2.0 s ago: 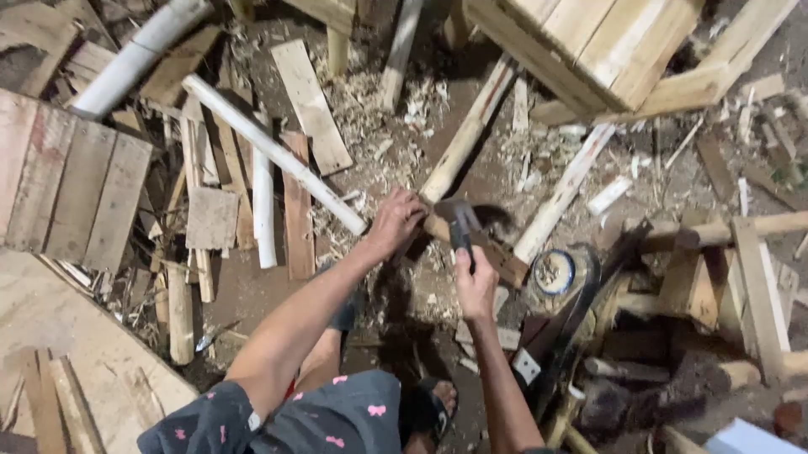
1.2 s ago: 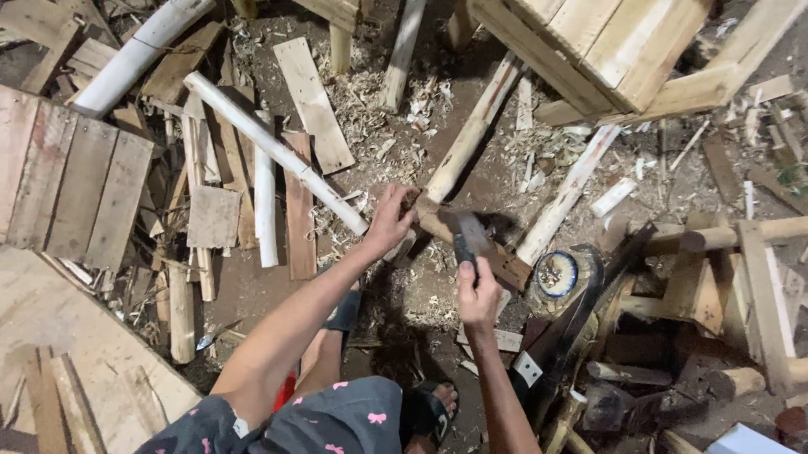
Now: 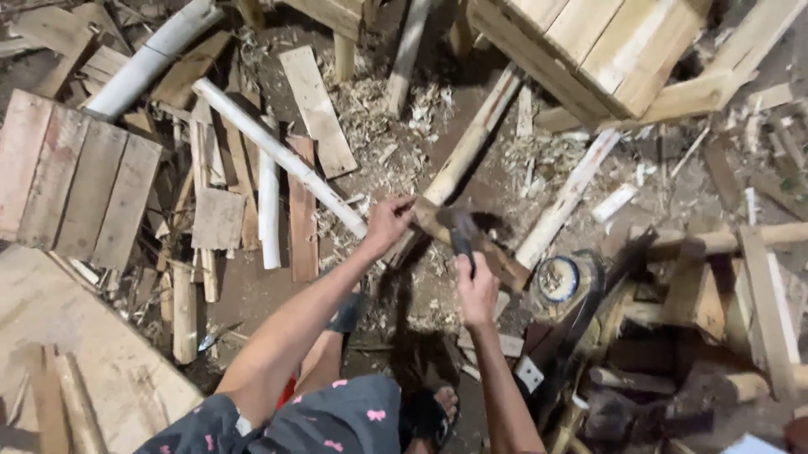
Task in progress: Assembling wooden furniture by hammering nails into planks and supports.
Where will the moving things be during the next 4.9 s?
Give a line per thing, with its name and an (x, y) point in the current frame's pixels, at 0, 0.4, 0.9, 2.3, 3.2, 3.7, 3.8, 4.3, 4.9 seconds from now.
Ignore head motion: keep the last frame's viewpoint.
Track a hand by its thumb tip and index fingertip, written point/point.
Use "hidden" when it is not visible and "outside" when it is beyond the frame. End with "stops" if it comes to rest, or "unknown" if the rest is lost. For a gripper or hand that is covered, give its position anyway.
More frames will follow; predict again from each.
claw hammer with black handle: (462, 246) (471, 255) (457, 272) (436, 270) (513, 292) (493, 249) (494, 247) (495, 256) (476, 263)
wooden frame of two poles joined by a crosspiece: (472, 243) (470, 240) (470, 239) (473, 238) (468, 234) (467, 228) stops
left hand: (415, 213)/(417, 196) (426, 216)/(419, 190) (415, 207)/(422, 190) (417, 205)/(426, 189) (412, 207)/(412, 195) (421, 198)/(432, 187) (419, 194)/(429, 184) stops
right hand: (459, 256)/(455, 262) (467, 270)/(459, 282) (464, 268)/(449, 283) (446, 258)/(429, 276) (498, 305)/(496, 309) (467, 252)/(471, 241) (465, 247)/(471, 236) (458, 263)/(455, 253) (451, 275)/(456, 263)

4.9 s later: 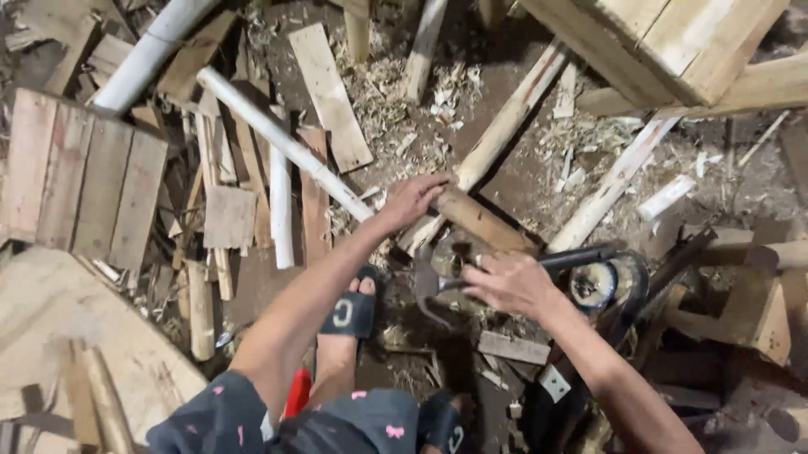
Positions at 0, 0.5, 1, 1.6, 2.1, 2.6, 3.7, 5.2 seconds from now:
claw hammer with black handle: (499, 274) (503, 255) (499, 281) (482, 242) (488, 274) (513, 290) (534, 225) (520, 339)
wooden frame of two poles joined by a crosspiece: (490, 228) (494, 229) (495, 236) (503, 241) (493, 235) (489, 234) (498, 240) (495, 252)
left hand: (445, 189)/(456, 177) (442, 189)/(456, 178) (454, 209)/(454, 179) (438, 201)/(446, 184) (447, 192)/(446, 183) (441, 194)/(450, 179) (445, 198)/(455, 183) (441, 218)/(450, 204)
right hand: (470, 285)/(477, 272) (479, 253)/(487, 247) (504, 282)/(490, 278) (480, 247)/(479, 250) (498, 266)/(480, 277) (489, 298)/(498, 284) (517, 227)/(528, 214) (507, 338)/(510, 344)

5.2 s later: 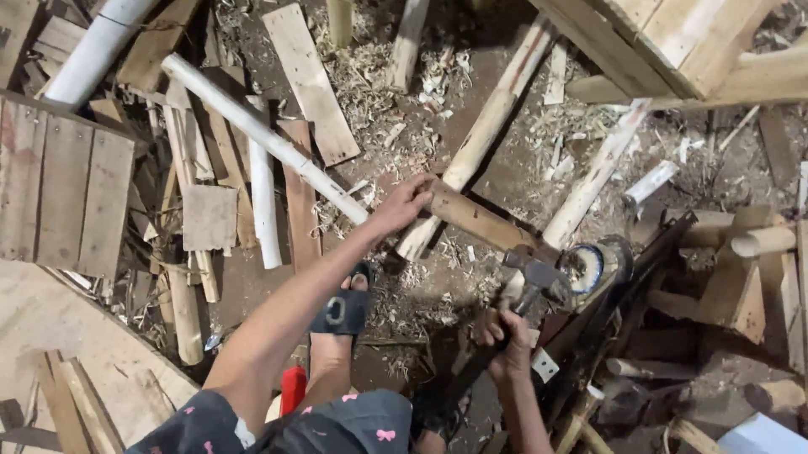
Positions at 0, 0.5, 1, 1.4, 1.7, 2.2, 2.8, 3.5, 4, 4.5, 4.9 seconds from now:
claw hammer with black handle: (515, 313) (458, 286) (481, 294) (507, 325) (523, 330) (506, 323) (541, 292) (498, 192) (431, 170) (436, 179) (439, 172)
wooden frame of two poles joined by a crosspiece: (489, 227) (503, 244) (492, 239) (501, 248) (511, 252) (500, 249) (486, 238) stops
left hand: (432, 194)/(441, 178) (435, 213)/(441, 204) (424, 203)/(434, 196) (447, 209)/(442, 217) (462, 218)/(458, 221) (443, 209)/(440, 215) (435, 219)/(433, 201) (439, 231)/(441, 195) (440, 229)/(436, 211) (447, 228)/(446, 195) (431, 212)/(447, 178)
right hand: (503, 313)/(506, 318) (484, 266)/(459, 280) (513, 276)/(483, 286) (514, 305)/(503, 316) (533, 308)/(520, 318) (533, 306)/(508, 298) (529, 272)/(514, 248) (456, 198)/(472, 221) (409, 188)/(428, 211) (388, 147)/(414, 160) (387, 131)/(403, 130)

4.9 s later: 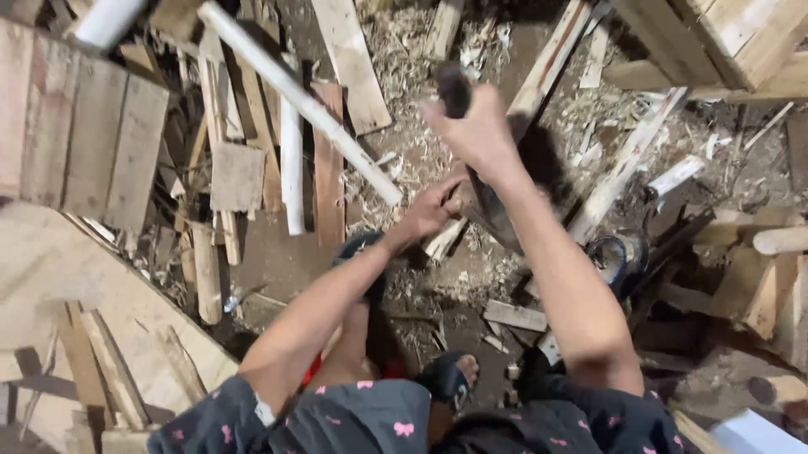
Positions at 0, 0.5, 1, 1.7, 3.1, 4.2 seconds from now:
claw hammer with black handle: (473, 158) (547, 248) (633, 303) (613, 386) (486, 410) (544, 340)
wooden frame of two poles joined by a crosspiece: (511, 227) (516, 226) (526, 237) (519, 259) (565, 313) (552, 194)
left hand: (461, 198)/(476, 165) (473, 205)/(465, 195) (477, 205)/(473, 185) (474, 204)/(458, 189) (560, 322)/(567, 307) (554, 204)/(550, 212)
right hand: (424, 111)/(441, 111) (543, 186)/(554, 218) (687, 300)/(685, 313) (652, 424)/(637, 424) (471, 430)/(470, 426) (539, 364)/(529, 357)

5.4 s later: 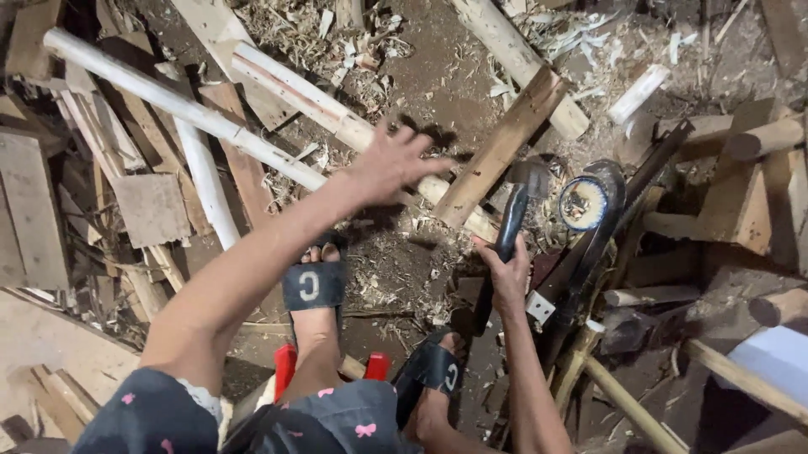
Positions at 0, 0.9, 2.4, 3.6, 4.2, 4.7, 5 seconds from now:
claw hammer with black handle: (510, 230) (525, 250) (494, 256) (497, 274) (493, 280) (467, 264) (478, 266)
wooden frame of two poles joined by a crosspiece: (501, 146) (506, 140) (493, 137) stops
left hand: (405, 181)/(455, 162) (445, 151)/(429, 155) (436, 132)/(420, 149) (461, 193)/(450, 174) (445, 196)/(442, 188) (413, 165)/(420, 158) (409, 173)/(426, 158)
right hand: (478, 245)/(493, 239) (517, 255)/(510, 251) (482, 267)/(481, 270) (481, 279)/(482, 287) (478, 282)/(479, 289) (453, 262)/(454, 271) (465, 261)/(464, 273)

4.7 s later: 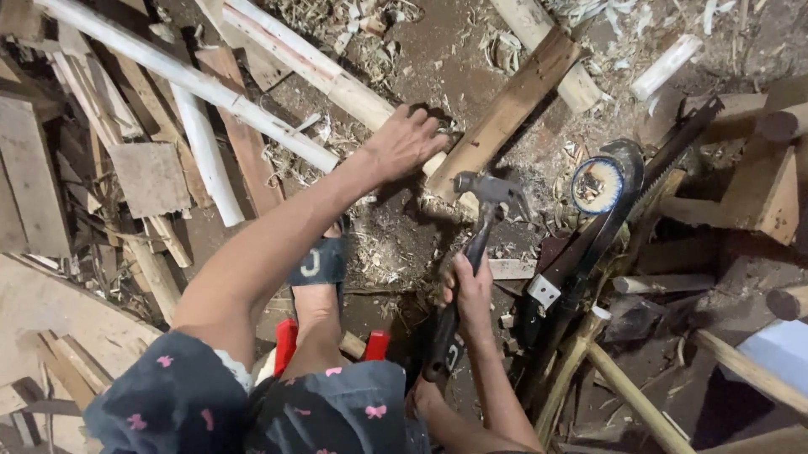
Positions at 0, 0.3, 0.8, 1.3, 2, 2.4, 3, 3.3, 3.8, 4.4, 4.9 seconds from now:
claw hammer with black handle: (472, 252) (484, 255) (508, 268) (472, 260) (480, 258) (448, 238) (554, 297) (561, 299) (554, 296) (556, 275) (530, 253)
wooden frame of two poles joined by a crosspiece: (505, 115) (508, 115) (499, 109) (500, 104) (495, 106) (492, 102) (508, 106) (529, 107) (540, 96) (504, 105) (505, 111)
left hand: (419, 147)/(427, 141) (416, 155)/(434, 140) (419, 154)/(430, 128) (417, 137)/(427, 126) (408, 134)/(423, 122) (404, 134)/(419, 124) (414, 164)/(435, 145) (444, 155)/(461, 145) (452, 153)/(491, 128) (427, 158)/(438, 142) (421, 159)/(443, 146)
right hand: (458, 250)/(459, 260) (471, 249)/(469, 262) (496, 259)/(495, 270) (457, 244)/(457, 261) (459, 242)/(460, 261) (433, 254)/(436, 269) (536, 291)/(546, 291) (543, 294)/(553, 292) (539, 289)/(543, 289) (524, 281)/(536, 283) (512, 265)/(517, 265)

